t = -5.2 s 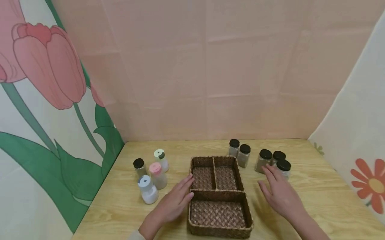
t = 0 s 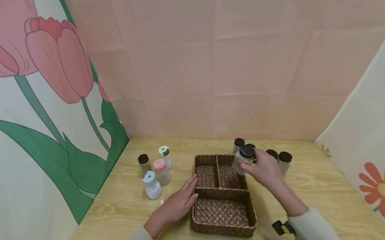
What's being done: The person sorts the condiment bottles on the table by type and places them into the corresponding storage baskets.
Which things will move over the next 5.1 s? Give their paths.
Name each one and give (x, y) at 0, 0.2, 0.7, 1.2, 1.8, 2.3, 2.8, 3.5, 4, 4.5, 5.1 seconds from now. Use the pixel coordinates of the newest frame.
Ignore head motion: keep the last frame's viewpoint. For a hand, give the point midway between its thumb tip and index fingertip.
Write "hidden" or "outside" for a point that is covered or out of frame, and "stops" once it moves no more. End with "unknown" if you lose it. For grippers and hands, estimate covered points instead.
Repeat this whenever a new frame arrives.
black-lidded glass jar of pale seasoning: (243, 160) (237, 160) (224, 162) (214, 164) (205, 170) (204, 175) (203, 177) (203, 178) stops
right hand: (252, 160) (246, 159) (234, 163) (222, 166) (214, 169) (213, 177) (213, 179) (214, 181) (214, 182) (213, 175) (230, 166)

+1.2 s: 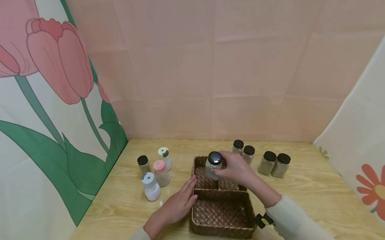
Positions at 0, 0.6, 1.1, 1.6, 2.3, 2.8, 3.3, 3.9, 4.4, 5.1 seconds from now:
black-lidded glass jar of pale seasoning: (214, 165) (204, 171) (203, 176) (202, 178) (203, 179) stops
right hand: (222, 167) (214, 171) (212, 178) (212, 181) (213, 182) (213, 183) (213, 177) (230, 167) (242, 167) (264, 173)

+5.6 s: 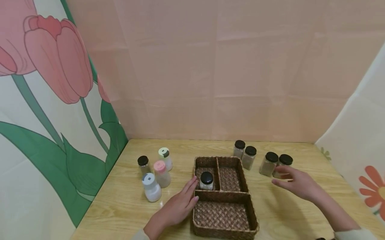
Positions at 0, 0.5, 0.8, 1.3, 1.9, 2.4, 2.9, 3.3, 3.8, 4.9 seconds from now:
black-lidded glass jar of brown spice: (284, 163) (284, 163) (284, 163) (284, 163) (284, 167) (284, 167) (283, 167) (285, 168) (288, 167) (275, 161)
right hand: (283, 175) (298, 172) (301, 170) (300, 166) (297, 165) (294, 163) (291, 164) (292, 165) (296, 163) (284, 159)

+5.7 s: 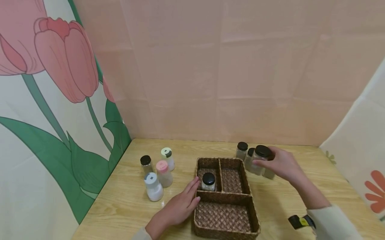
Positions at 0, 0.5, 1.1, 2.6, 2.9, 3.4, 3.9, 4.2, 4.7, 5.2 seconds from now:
black-lidded glass jar of brown spice: (259, 159) (253, 159) (240, 158) (217, 159) (215, 161) (212, 161) (210, 163) stops
right hand: (269, 161) (262, 157) (250, 152) (226, 153) (223, 156) (219, 158) (217, 163) (217, 164) (219, 167) (218, 169)

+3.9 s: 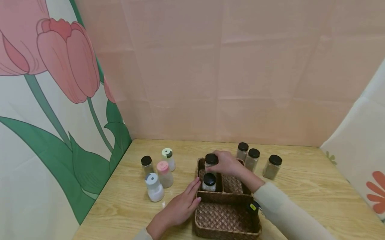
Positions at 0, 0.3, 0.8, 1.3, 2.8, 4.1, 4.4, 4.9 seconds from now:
right hand: (218, 163) (218, 165) (220, 168) (219, 169) (219, 171) (244, 156) (252, 158) (266, 162)

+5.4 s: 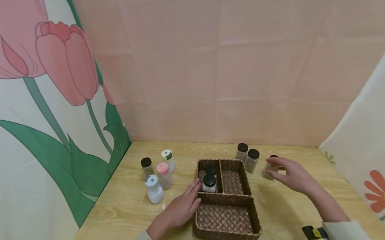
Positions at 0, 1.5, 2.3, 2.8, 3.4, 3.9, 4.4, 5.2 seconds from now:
black-lidded glass jar of greenish-tan spice: (270, 168) (270, 168) (270, 168) (273, 167) (271, 167) (271, 166) (270, 162) (257, 158)
right hand: (276, 166) (292, 164) (286, 164) (284, 162) (282, 164) (282, 162) (280, 158) (265, 151)

